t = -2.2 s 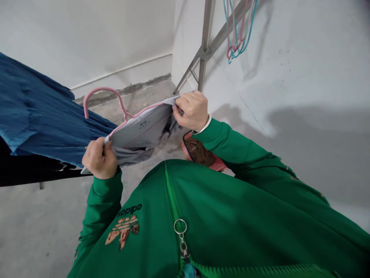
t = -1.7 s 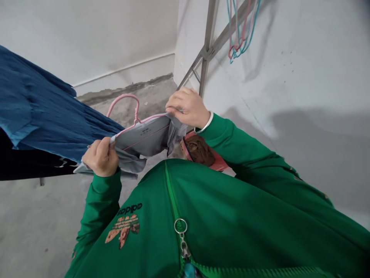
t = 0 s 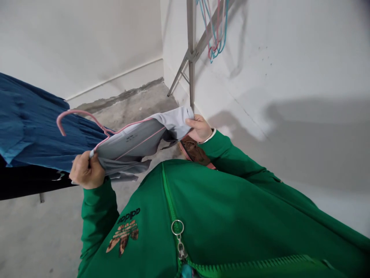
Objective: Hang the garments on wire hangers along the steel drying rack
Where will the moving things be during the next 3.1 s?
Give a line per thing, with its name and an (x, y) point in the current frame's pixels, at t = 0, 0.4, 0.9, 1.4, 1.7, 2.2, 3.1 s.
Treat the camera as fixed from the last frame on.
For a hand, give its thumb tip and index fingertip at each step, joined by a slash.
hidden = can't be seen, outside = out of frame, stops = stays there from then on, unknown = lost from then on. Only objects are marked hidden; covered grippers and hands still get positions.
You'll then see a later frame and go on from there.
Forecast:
light gray top: (139, 143) (154, 135) (140, 145) (137, 143) (128, 141) (135, 152) (132, 141)
pink wire hanger: (109, 134) (114, 140) (99, 138) (99, 139) (94, 134) (113, 122) (118, 110)
left hand: (96, 152)/(96, 155) (98, 155)/(99, 156) (86, 156)/(87, 157) (85, 156)/(87, 156) (76, 153)/(80, 153) (81, 152)/(79, 140) (70, 142)/(69, 148)
right hand: (184, 118)/(179, 121) (196, 91)/(181, 105) (185, 114)/(179, 116) (172, 140)/(176, 142) (178, 124)/(177, 124) (163, 124)/(170, 127) (163, 121)/(170, 125)

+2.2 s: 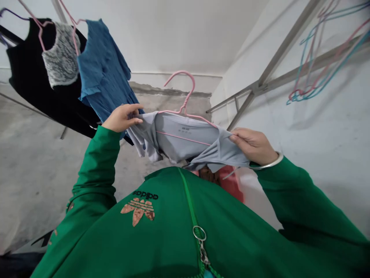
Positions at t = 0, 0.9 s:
light gray top: (185, 145) (184, 135)
pink wire hanger: (184, 112) (190, 104)
left hand: (143, 120)/(143, 110) (131, 107)/(127, 111)

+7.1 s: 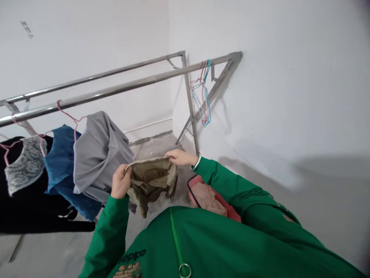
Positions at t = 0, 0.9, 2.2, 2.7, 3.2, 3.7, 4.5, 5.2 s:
khaki shirt: (152, 181) (132, 201) (144, 189) (153, 197) (166, 188) (158, 188) (161, 191) (165, 189)
pink wire hanger with green tip: (199, 83) (203, 83) (196, 171) (174, 181) (173, 164) (165, 159) (146, 171) (148, 179)
left hand: (132, 167)/(133, 169) (106, 182)/(105, 180) (121, 170)/(123, 173) (143, 180)/(144, 183) (154, 177)/(154, 180) (148, 176)/(146, 182) (134, 183)/(132, 184) (144, 182)/(145, 179)
right hand: (170, 159)/(163, 160) (208, 104)/(209, 102) (199, 170)/(193, 172) (168, 182)/(167, 187) (171, 161)/(169, 161) (167, 177)/(166, 174) (184, 171)/(183, 152) (188, 169)/(182, 156)

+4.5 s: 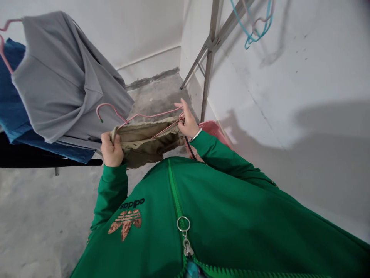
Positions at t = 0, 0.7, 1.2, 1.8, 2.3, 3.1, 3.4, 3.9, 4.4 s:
khaki shirt: (149, 143) (154, 141) (149, 145) (147, 143) (142, 135) (157, 131) (159, 131) (166, 121) (144, 116)
pink wire hanger with green tip: (128, 122) (131, 132) (124, 133) (119, 130) (110, 125) (136, 119) (154, 109) (172, 87) (131, 74)
left hand: (117, 135)/(115, 136) (127, 134)/(130, 131) (120, 136)/(122, 131) (117, 131)/(117, 128) (106, 125)/(107, 123) (127, 130)/(131, 118) (120, 136)/(118, 119) (120, 127)/(117, 118) (96, 127)/(85, 110)
right hand: (179, 122)/(180, 98) (184, 120)/(178, 103) (180, 120)/(176, 113) (185, 120)/(175, 118) (180, 127)/(176, 124) (173, 116)/(172, 118) (185, 110)/(184, 111) (204, 96)/(200, 99) (175, 73)/(174, 78)

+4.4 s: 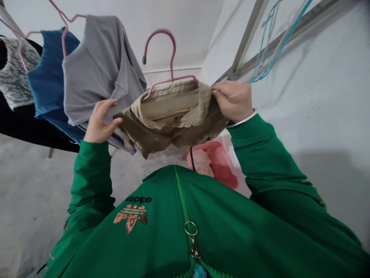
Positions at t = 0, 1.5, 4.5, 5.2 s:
khaki shirt: (171, 120) (186, 140) (166, 55) (166, 55)
pink wire hanger with green tip: (172, 81) (171, 101) hidden hidden
left hand: (123, 119)/(118, 102) (153, 118)/(148, 108) (173, 178)/(174, 179) (172, 173)/(173, 175)
right hand: (212, 91)/(206, 94) (215, 119)/(208, 118) unknown

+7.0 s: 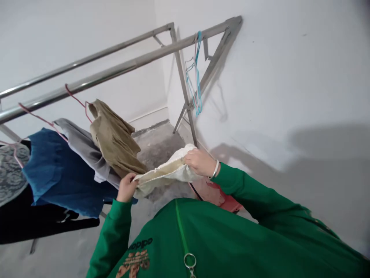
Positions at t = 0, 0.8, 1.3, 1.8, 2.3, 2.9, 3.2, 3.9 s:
cream white garment: (165, 171) (160, 190) (161, 182) (164, 182) (168, 173) (157, 182) (154, 182) (170, 176)
pale pink wire hanger: (192, 73) (193, 68) (177, 110) (133, 141) (180, 120) (197, 153) (192, 158) (180, 167)
left hand: (139, 178)/(137, 178) (156, 185)/(156, 181) (153, 176)/(153, 174) (149, 174)/(147, 173) (133, 171)/(133, 168) (152, 159)/(149, 166) (148, 156)/(147, 159) (161, 166)/(160, 167)
right hand: (187, 164)/(188, 165) (190, 85)/(198, 84) (186, 136)/(187, 137) (159, 169)/(167, 158) (178, 148)/(185, 145) (202, 154)/(200, 148) unknown

